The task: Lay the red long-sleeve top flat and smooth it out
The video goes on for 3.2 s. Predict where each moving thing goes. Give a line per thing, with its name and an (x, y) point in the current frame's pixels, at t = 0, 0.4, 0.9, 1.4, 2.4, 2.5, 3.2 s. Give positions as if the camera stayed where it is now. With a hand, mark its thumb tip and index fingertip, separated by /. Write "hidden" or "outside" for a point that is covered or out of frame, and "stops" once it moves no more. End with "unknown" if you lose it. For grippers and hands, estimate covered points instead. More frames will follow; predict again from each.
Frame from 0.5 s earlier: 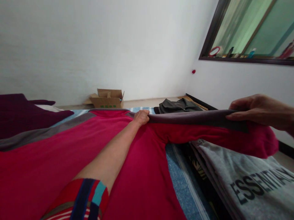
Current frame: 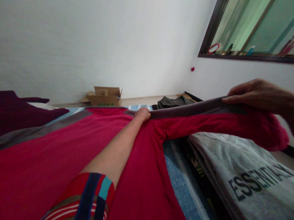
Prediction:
red long-sleeve top with grey shoulders: (87, 156) (88, 157) (89, 159) (91, 160) (76, 171) (78, 172) (79, 170)
left hand: (149, 115)/(149, 115) (151, 118)/(151, 116) (156, 122)/(155, 123) (154, 121)/(154, 121) (155, 143)/(158, 141) (155, 144)/(157, 143) (157, 146)/(156, 143)
right hand: (221, 101)/(225, 106) (211, 111)/(217, 116) (226, 118)/(226, 122) (227, 115)/(228, 115) (171, 137)/(170, 138) (173, 136)/(170, 137) (163, 142)/(162, 143)

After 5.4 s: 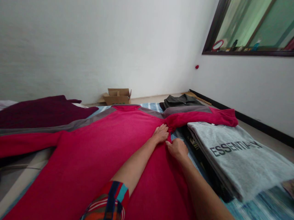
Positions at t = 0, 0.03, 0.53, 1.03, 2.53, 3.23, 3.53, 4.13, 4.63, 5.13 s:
red long-sleeve top with grey shoulders: (113, 156) (113, 155) (118, 150) (120, 148) (119, 167) stops
left hand: (168, 132)/(169, 129) (168, 132)/(169, 129) (166, 131)/(170, 131) (168, 131)/(170, 133) (170, 141)/(171, 137) (168, 144)/(169, 137) (169, 149)/(168, 140) (169, 152)/(169, 145) (169, 158)/(168, 149) (168, 167)/(165, 153)
right hand: (169, 143)/(173, 146) (169, 143)/(172, 147) (170, 146)/(171, 148) (172, 149)/(172, 147) (177, 172)/(175, 170) (167, 168)/(168, 155) (166, 169)/(167, 154) (167, 170)/(169, 157) (167, 171)/(168, 157) (170, 169)/(168, 158)

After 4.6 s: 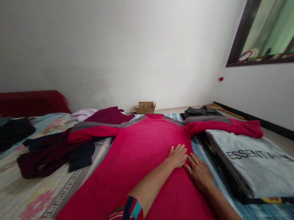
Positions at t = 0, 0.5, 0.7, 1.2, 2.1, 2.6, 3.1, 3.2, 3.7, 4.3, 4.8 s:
left hand: (187, 155)/(188, 150) (187, 161)/(185, 152) (185, 167)/(181, 155) (141, 154)/(135, 148) (119, 162)/(120, 155) (114, 173)/(115, 163) (150, 199)/(151, 177) (153, 206)/(154, 181) (148, 205)/(153, 181) (147, 207)/(152, 182) (147, 202)/(151, 178)
right hand: (185, 165)/(188, 157) (188, 164)/(187, 157) (189, 165)/(188, 157) (190, 168)/(189, 159) (189, 164)/(189, 155) (183, 174)/(186, 162) (166, 198)/(167, 176) (161, 209)/(163, 182) (159, 216)/(161, 186) (165, 203)/(167, 179) (179, 182)/(185, 166)

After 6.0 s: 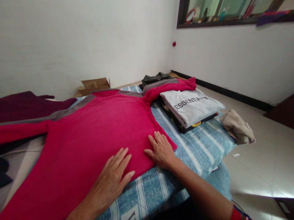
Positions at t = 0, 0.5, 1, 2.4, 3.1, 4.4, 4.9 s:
red long-sleeve top with grey shoulders: (105, 132) (104, 133) (104, 133) (103, 134) (103, 138) stops
left hand: (132, 172)/(132, 156) (148, 168)/(155, 161) (148, 166)/(152, 166) (162, 149)/(156, 132) (164, 150)/(156, 135) (165, 151)/(159, 138) (165, 150)/(159, 137)
right hand: (145, 151)/(149, 137) (149, 148)/(151, 136) (152, 144)/(152, 136) (156, 136)/(155, 135) (157, 136)/(157, 139) (162, 136)/(166, 139) (164, 139)/(167, 142)

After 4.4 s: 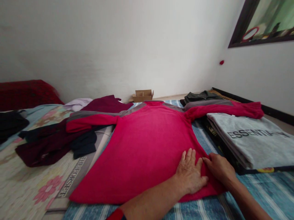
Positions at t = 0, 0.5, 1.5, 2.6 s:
left hand: (212, 180)/(203, 159) (212, 179)/(202, 158) (204, 176)/(199, 153) (198, 163)/(192, 148)
right hand: (205, 158)/(209, 164) (207, 162)/(211, 168) (202, 159)/(196, 152) (199, 159)/(195, 154)

